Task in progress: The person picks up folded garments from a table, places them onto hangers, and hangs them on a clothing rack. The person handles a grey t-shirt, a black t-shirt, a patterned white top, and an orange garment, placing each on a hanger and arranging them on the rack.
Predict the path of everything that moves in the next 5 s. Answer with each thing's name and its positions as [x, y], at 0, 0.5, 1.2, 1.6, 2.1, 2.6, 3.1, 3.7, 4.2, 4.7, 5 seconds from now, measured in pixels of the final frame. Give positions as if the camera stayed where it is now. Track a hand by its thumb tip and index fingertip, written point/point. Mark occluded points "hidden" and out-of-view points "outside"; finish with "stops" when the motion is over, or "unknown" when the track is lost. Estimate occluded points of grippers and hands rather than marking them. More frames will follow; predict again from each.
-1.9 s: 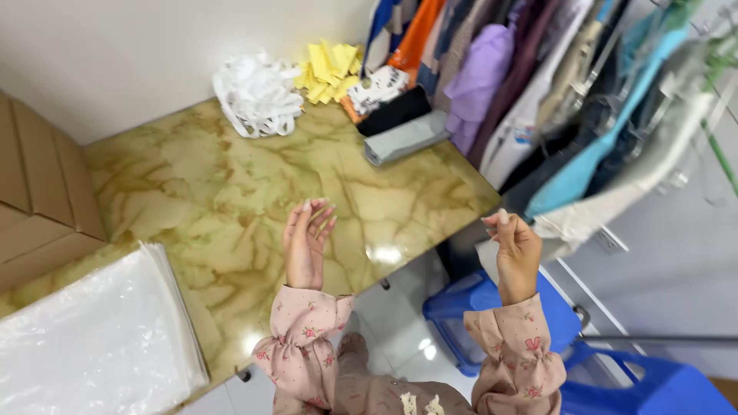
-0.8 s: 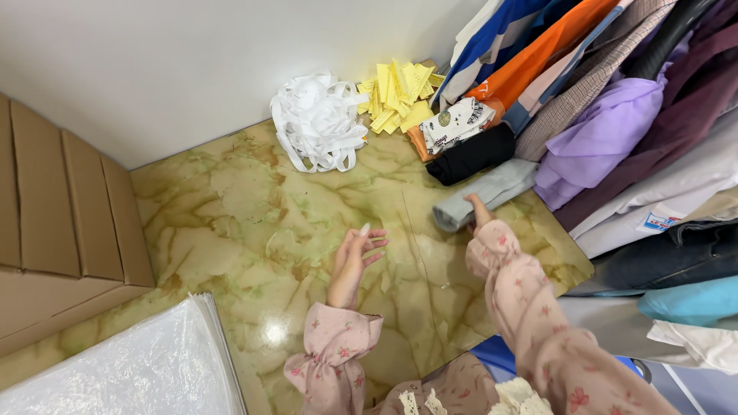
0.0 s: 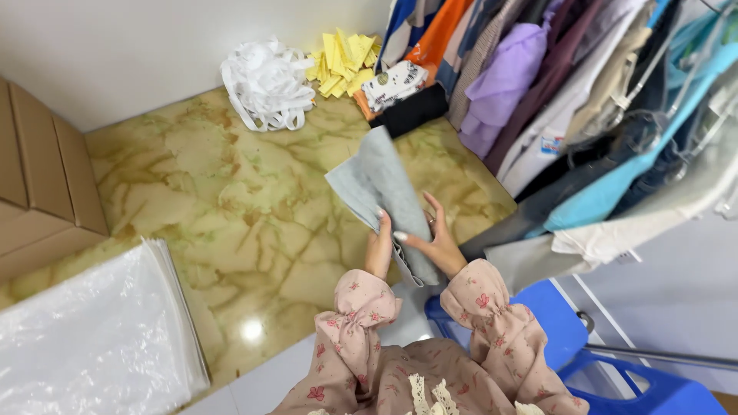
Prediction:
grey t-shirt: [386, 198] [442, 295] [432, 305] [484, 282] [534, 301] [511, 314] [503, 309] [508, 300] [484, 305] [480, 300] [491, 324]
left hand: [386, 200]/[387, 216] [379, 247]/[397, 244] [319, 258]/[320, 253] [342, 250]/[314, 244] [500, 271]/[487, 255] [515, 277]/[483, 263] [464, 281]/[468, 267] [519, 305]/[464, 270] [459, 280]/[443, 260] [454, 297]/[439, 258] [484, 320]/[444, 263]
right hand: [402, 239]/[426, 194] [484, 245]/[461, 243] [502, 222]/[479, 219] [559, 337]/[534, 315] [552, 256]/[545, 243] [508, 278]/[502, 254] [528, 274]/[499, 253] [514, 279]/[498, 262] [514, 303]/[513, 253] [495, 280]/[493, 272] [517, 277]/[484, 276]

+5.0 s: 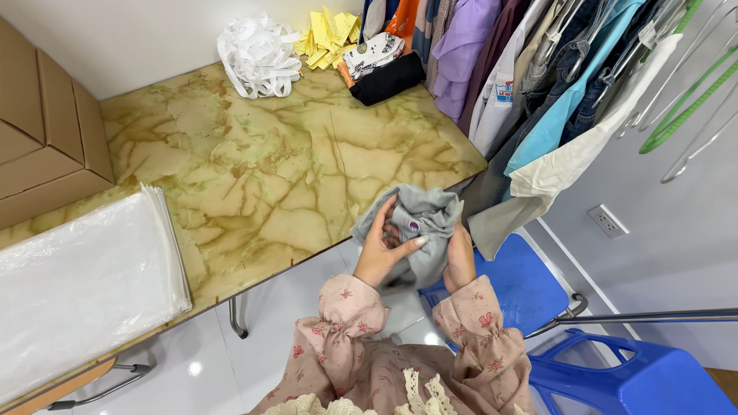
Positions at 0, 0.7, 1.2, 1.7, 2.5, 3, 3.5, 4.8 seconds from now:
grey t-shirt: [417, 231] [451, 240] [421, 237] [403, 257] [425, 261] [466, 246] [483, 262] [479, 180]
silver wire hanger: hidden hidden hidden hidden hidden [689, 79] [689, 79] [727, 61]
left hand: [424, 242]/[394, 196] [420, 244]/[407, 188] [386, 189]/[383, 184] [424, 213]/[427, 204] [440, 214]/[440, 220] [428, 182]/[432, 177] [456, 161]/[453, 163] [472, 87]/[468, 94]
right hand: [456, 204]/[430, 209] [480, 202]/[465, 210] [466, 236]/[456, 233] [423, 214]/[430, 208] [435, 227]/[443, 225] [570, 247]/[566, 250] [646, 246]/[639, 248] [660, 101]/[649, 128]

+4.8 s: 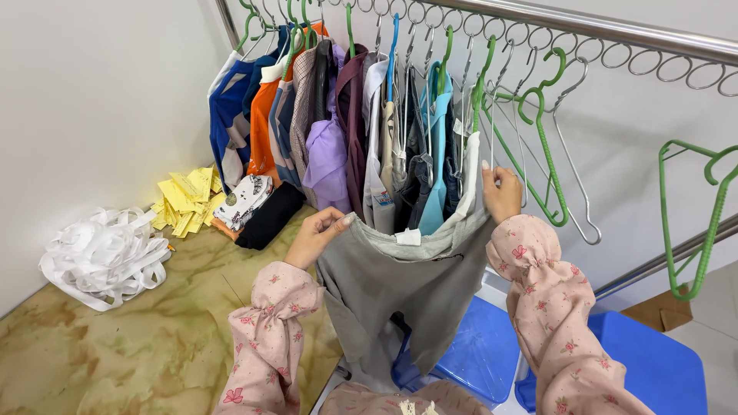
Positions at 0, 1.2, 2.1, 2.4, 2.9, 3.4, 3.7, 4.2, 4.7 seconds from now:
grey t-shirt: [398, 288] [400, 295] [478, 390] outside outside [482, 350] [471, 327] [469, 329] [454, 322]
silver wire hanger: [507, 133] [497, 127] [539, 276] [578, 305] [656, 304] [592, 192] [592, 151] [584, 175] [584, 175]
left hand: [350, 218]/[349, 224] [351, 229]/[349, 234] [406, 301]/[403, 306] [440, 306]/[436, 311] [464, 302]/[458, 306] [415, 239]/[413, 243] [401, 225]/[400, 230] [403, 230]/[401, 236] [397, 230]/[394, 236]
right hand: [485, 167]/[490, 186] [497, 184]/[493, 200] [588, 336]/[593, 361] [650, 374]/[658, 404] [696, 367]/[706, 403] [600, 250]/[595, 273] [592, 202]/[589, 223] [573, 220]/[579, 217] [542, 197]/[563, 181]

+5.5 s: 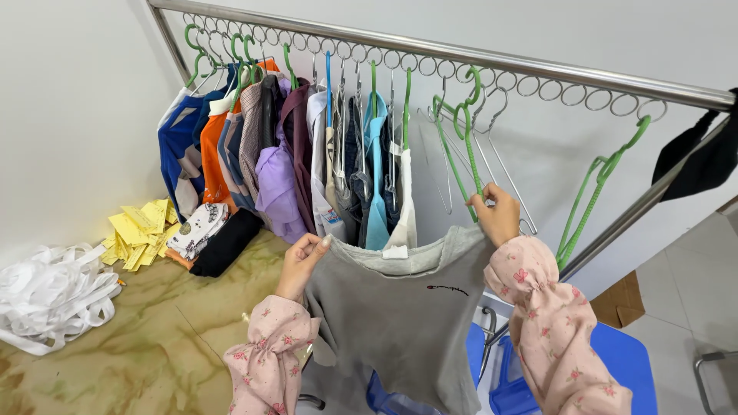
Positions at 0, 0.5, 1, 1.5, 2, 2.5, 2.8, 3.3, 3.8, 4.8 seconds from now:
grey t-shirt: [394, 325] [391, 342] [377, 367] [345, 384] [344, 388] [340, 404] outside outside outside outside
green plastic hanger: [460, 144] [471, 178] [449, 268] [417, 272] [380, 318] [352, 318] [294, 349] outside outside outside
left hand: [327, 239]/[327, 244] [305, 258]/[305, 262] [372, 310]/[369, 305] [359, 319]/[357, 315] [273, 307]/[274, 304] [199, 396]/[199, 395] outside outside outside outside
right hand: [473, 197]/[480, 204] [485, 234]/[482, 248] [479, 261]/[472, 253] [441, 288]/[424, 295] [397, 335]/[396, 348] [377, 310]/[393, 325] [319, 333]/[334, 343] outside outside [268, 392]/[271, 392]

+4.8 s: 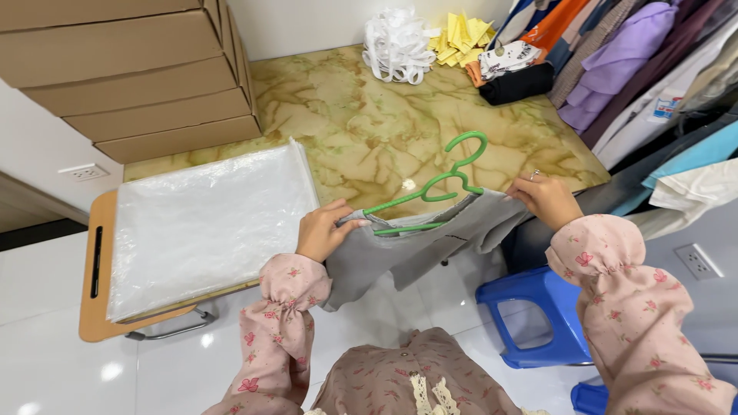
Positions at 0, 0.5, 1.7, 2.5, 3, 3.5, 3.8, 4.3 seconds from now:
grey t-shirt: [421, 242] [440, 241] [620, 326] outside outside [700, 280] [713, 235] outside
green plastic hanger: [436, 196] [453, 179] outside outside outside outside outside outside
left hand: [365, 222]/[354, 223] [377, 203]/[368, 203] [585, 225]/[572, 227] outside outside outside outside outside
right hand: [512, 194]/[514, 196] [556, 242]/[574, 199] outside outside outside outside outside outside

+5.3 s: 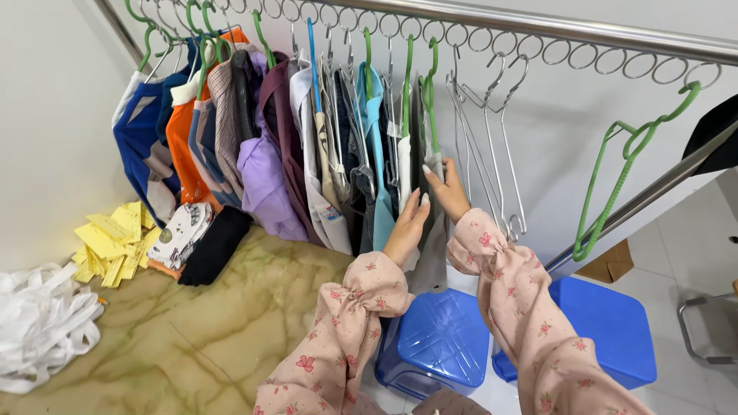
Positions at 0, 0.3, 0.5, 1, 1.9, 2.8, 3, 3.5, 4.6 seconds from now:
grey t-shirt: [431, 213] [437, 228] [430, 240] stops
black t-shirt: [216, 246] [216, 246] [216, 246] [216, 246] [248, 227] [241, 305] [281, 309] [327, 337] [333, 361]
left hand: [428, 198]/[417, 189] [403, 222]/[410, 216] [372, 256]/[383, 249] [240, 375]/[254, 361] [63, 374]/[77, 365] [227, 321]/[215, 309] [240, 337]/[259, 323] [303, 350]/[291, 335] outside
right hand: [425, 169]/[432, 162] [443, 222]/[460, 194] [458, 253]/[471, 229] [372, 302]/[366, 294] [230, 238]/[269, 233] [266, 330]/[257, 294] [321, 298]/[304, 293] [334, 336]/[327, 322] [372, 321]/[350, 304]

